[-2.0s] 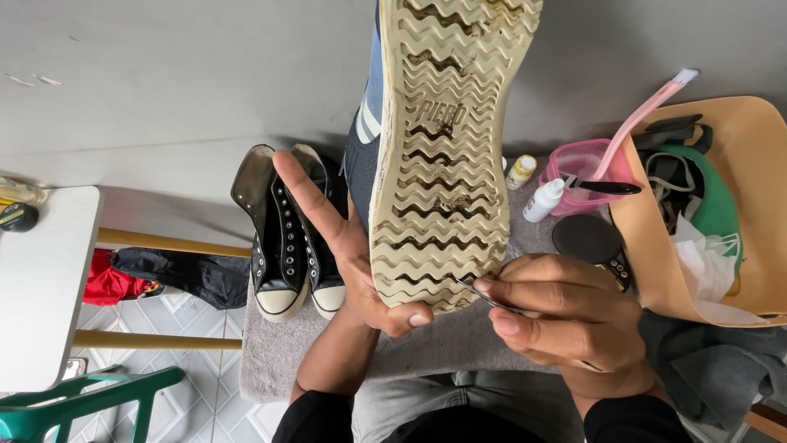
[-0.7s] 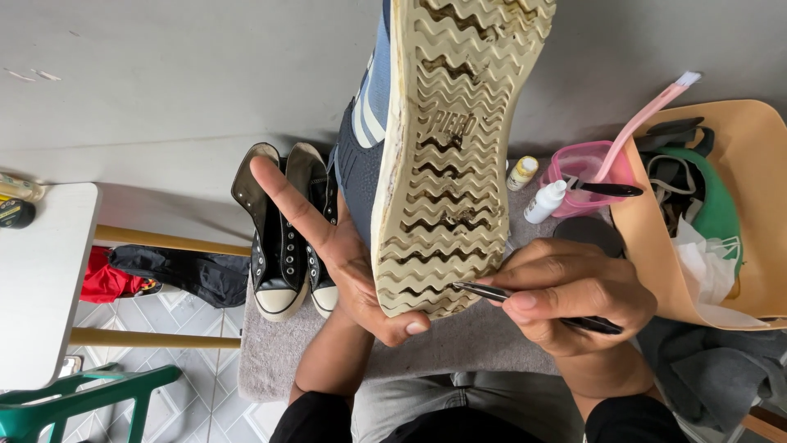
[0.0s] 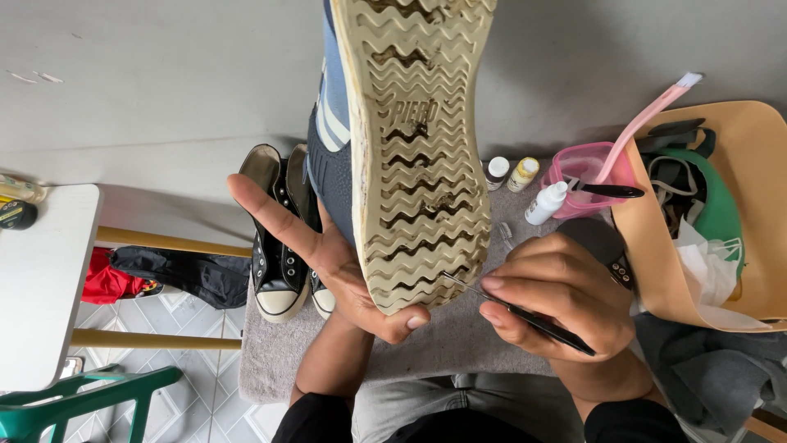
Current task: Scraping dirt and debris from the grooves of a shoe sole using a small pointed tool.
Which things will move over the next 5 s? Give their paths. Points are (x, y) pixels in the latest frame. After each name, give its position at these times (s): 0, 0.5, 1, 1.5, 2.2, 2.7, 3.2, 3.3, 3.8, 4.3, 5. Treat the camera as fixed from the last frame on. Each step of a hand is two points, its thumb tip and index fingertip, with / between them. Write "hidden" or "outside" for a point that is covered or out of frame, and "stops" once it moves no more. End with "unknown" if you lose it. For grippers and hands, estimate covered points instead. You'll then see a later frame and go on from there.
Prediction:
blue sneaker with cream sole: (406, 135) (409, 134) (437, 143) (441, 140) (449, 144) (437, 139) (449, 140) (454, 141) (477, 152) (472, 150) (473, 147)
black metal tweezers: (519, 313) (518, 298) (524, 285) (529, 270) (531, 275) (536, 255) (529, 269) (521, 272) (492, 293) (486, 283) (479, 286)
left hand: (424, 300)/(232, 212) (420, 292)/(237, 207) (423, 308)/(255, 181) (425, 305)/(258, 176) (430, 304)/(265, 178) (449, 301)/(265, 189) (459, 319)/(295, 174) (459, 323)/(275, 191) (438, 335)/(297, 156) (429, 329)/(293, 152) (431, 327)/(291, 154)
right hand: (486, 308)/(491, 284) (484, 299)/(478, 278) (494, 289)/(483, 295) (505, 270)/(494, 290) (498, 276)/(489, 294) (501, 255)/(495, 270) (495, 276)/(521, 246) (500, 273)/(517, 244) (496, 289)/(498, 266) (482, 282)/(493, 258) (482, 282)/(494, 261)

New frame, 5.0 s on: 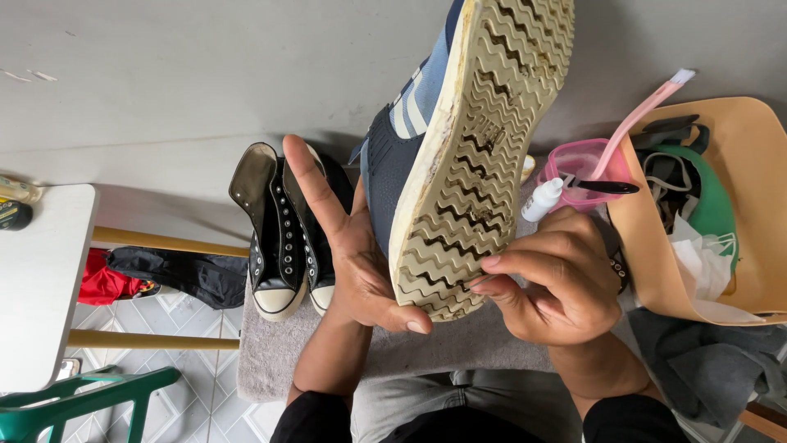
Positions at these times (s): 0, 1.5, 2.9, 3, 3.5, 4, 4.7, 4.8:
blue sneaker with cream sole: (467, 144) (498, 148) (511, 147) (513, 146) (512, 134) (512, 126) (517, 130) (509, 131)
black metal tweezers: (475, 282) (553, 264) (551, 279) (553, 276) (569, 261) (576, 275) (533, 305) (524, 301)
left hand: (427, 323)/(287, 151) (383, 311)/(287, 136) (394, 320)/(306, 137) (395, 313)/(304, 136) (410, 301)/(316, 127) (421, 286)/(318, 126) (432, 256)/(305, 129) (427, 246)/(295, 137)
right hand: (478, 278)/(490, 257) (529, 262)/(557, 232) (521, 276)/(560, 259) (521, 269)/(556, 257) (546, 255)/(572, 241) (546, 266)/(550, 250) (504, 298)/(512, 285) (497, 300)/(502, 281)

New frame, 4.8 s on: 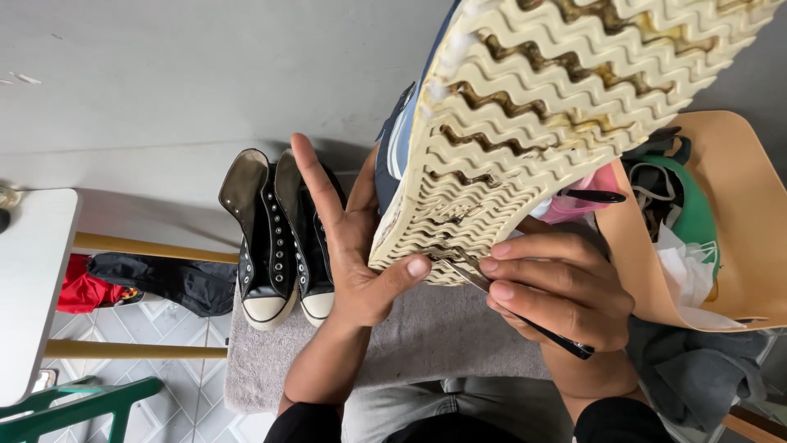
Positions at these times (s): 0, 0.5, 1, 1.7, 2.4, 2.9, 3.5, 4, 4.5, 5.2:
black metal tweezers: (519, 309) (552, 271) (559, 285) (554, 268) (562, 264) (551, 269) (553, 253) (549, 274) (553, 257) (546, 250)
left hand: (424, 255)/(291, 145) (426, 245)/(301, 140) (421, 254)/(311, 137) (430, 247)/(319, 138) (430, 255)/(315, 141) (430, 252)/(310, 142) (430, 253)/(302, 147) (433, 260)/(305, 149) (425, 258)/(297, 146) (422, 251)/(289, 146)
right hand: (492, 308)/(497, 289) (529, 269)/(536, 251) (537, 288)/(540, 265) (527, 264)/(531, 244) (546, 261)/(543, 241) (529, 270)/(530, 249) (533, 248)/(531, 231) (526, 281)/(526, 262) (523, 257)/(528, 243) (533, 255)/(529, 240)

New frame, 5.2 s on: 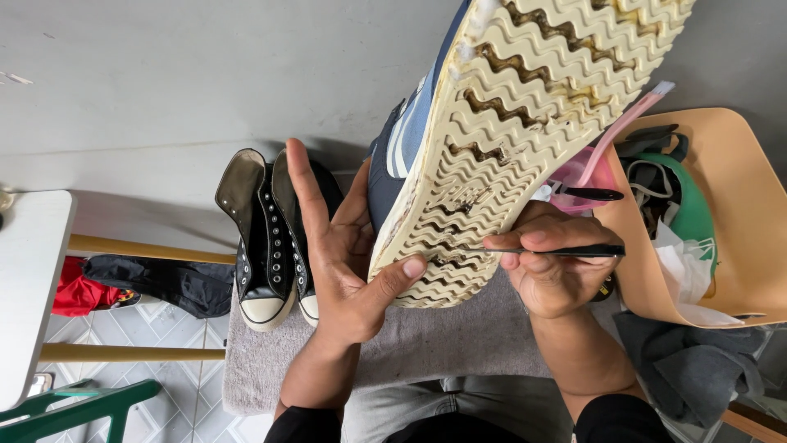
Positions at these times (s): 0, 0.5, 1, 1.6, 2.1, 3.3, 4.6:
black metal tweezers: (544, 251) (546, 260) (541, 260) (547, 261) (543, 257) (543, 266) (535, 264)
right hand: (531, 256)/(527, 241) (528, 265)/(523, 246) (516, 267)/(519, 246) (531, 260)/(524, 244) (527, 267)/(520, 245) stops

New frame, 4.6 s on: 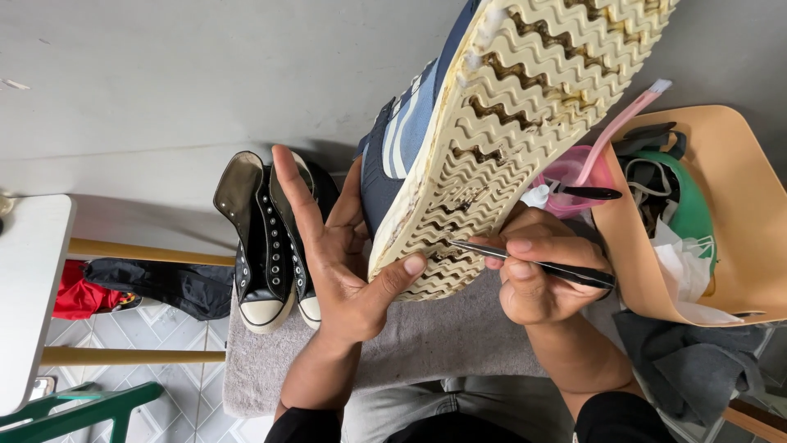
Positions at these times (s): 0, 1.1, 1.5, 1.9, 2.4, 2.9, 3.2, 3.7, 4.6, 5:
blue sneaker with cream sole: (483, 139) (481, 137) (481, 139) (475, 137) (476, 135) (479, 138) (475, 133) stops
black metal tweezers: (532, 263) (530, 246) (538, 243) (529, 254) (525, 225) (521, 233) (484, 233) (487, 220) (496, 224) (497, 231)
right hand: (520, 261)/(515, 246) (512, 247)/(506, 232) (527, 242)/(517, 227) (514, 254)/(504, 240) (493, 228)/(505, 202) (454, 244)/(486, 216) (459, 241)/(487, 213) (455, 234)/(485, 209) (459, 241)/(491, 217) (458, 251)/(492, 224)

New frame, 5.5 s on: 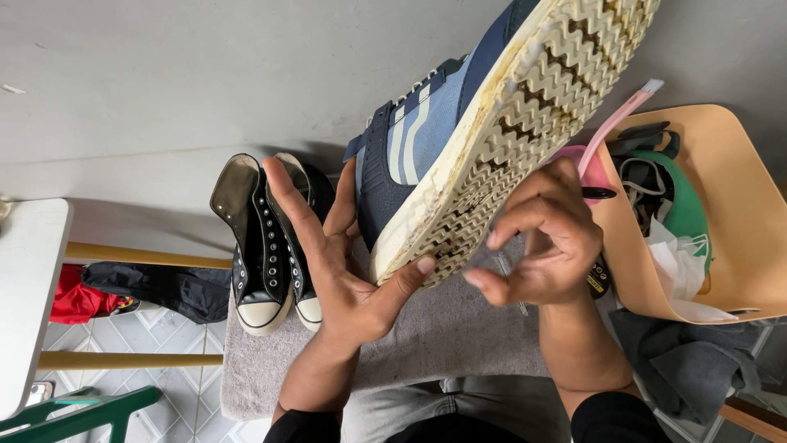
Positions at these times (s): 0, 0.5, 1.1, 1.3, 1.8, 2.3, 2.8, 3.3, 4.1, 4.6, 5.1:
blue sneaker with cream sole: (473, 135) (487, 145) (481, 142) (482, 143) (478, 142) (493, 147) (488, 143) (477, 139) (478, 136) (475, 135) (488, 140)
black metal tweezers: (510, 243) (524, 255) (496, 256) (488, 244) (482, 250) (482, 252) (484, 253) (491, 238) (503, 250) (516, 239) (490, 238)
left hand: (428, 256)/(270, 179) (410, 253)/(275, 148) (422, 253)/(275, 159) (422, 255)/(276, 159) (425, 252)/(281, 161) (428, 258)/(289, 156) (427, 256)/(282, 159) (435, 259)/(284, 173) (433, 265)/(269, 191) (435, 264)/(275, 189) (427, 252)/(281, 157)
right hand: (475, 272)/(496, 242) (484, 258)/(520, 242) (473, 251)/(496, 242) (471, 248)/(499, 235) (466, 243)/(492, 238) (467, 255)/(492, 239) (452, 260)/(489, 236) (458, 239)/(488, 230) (463, 262)/(490, 248) (473, 249)/(497, 238) (471, 242)/(495, 232)

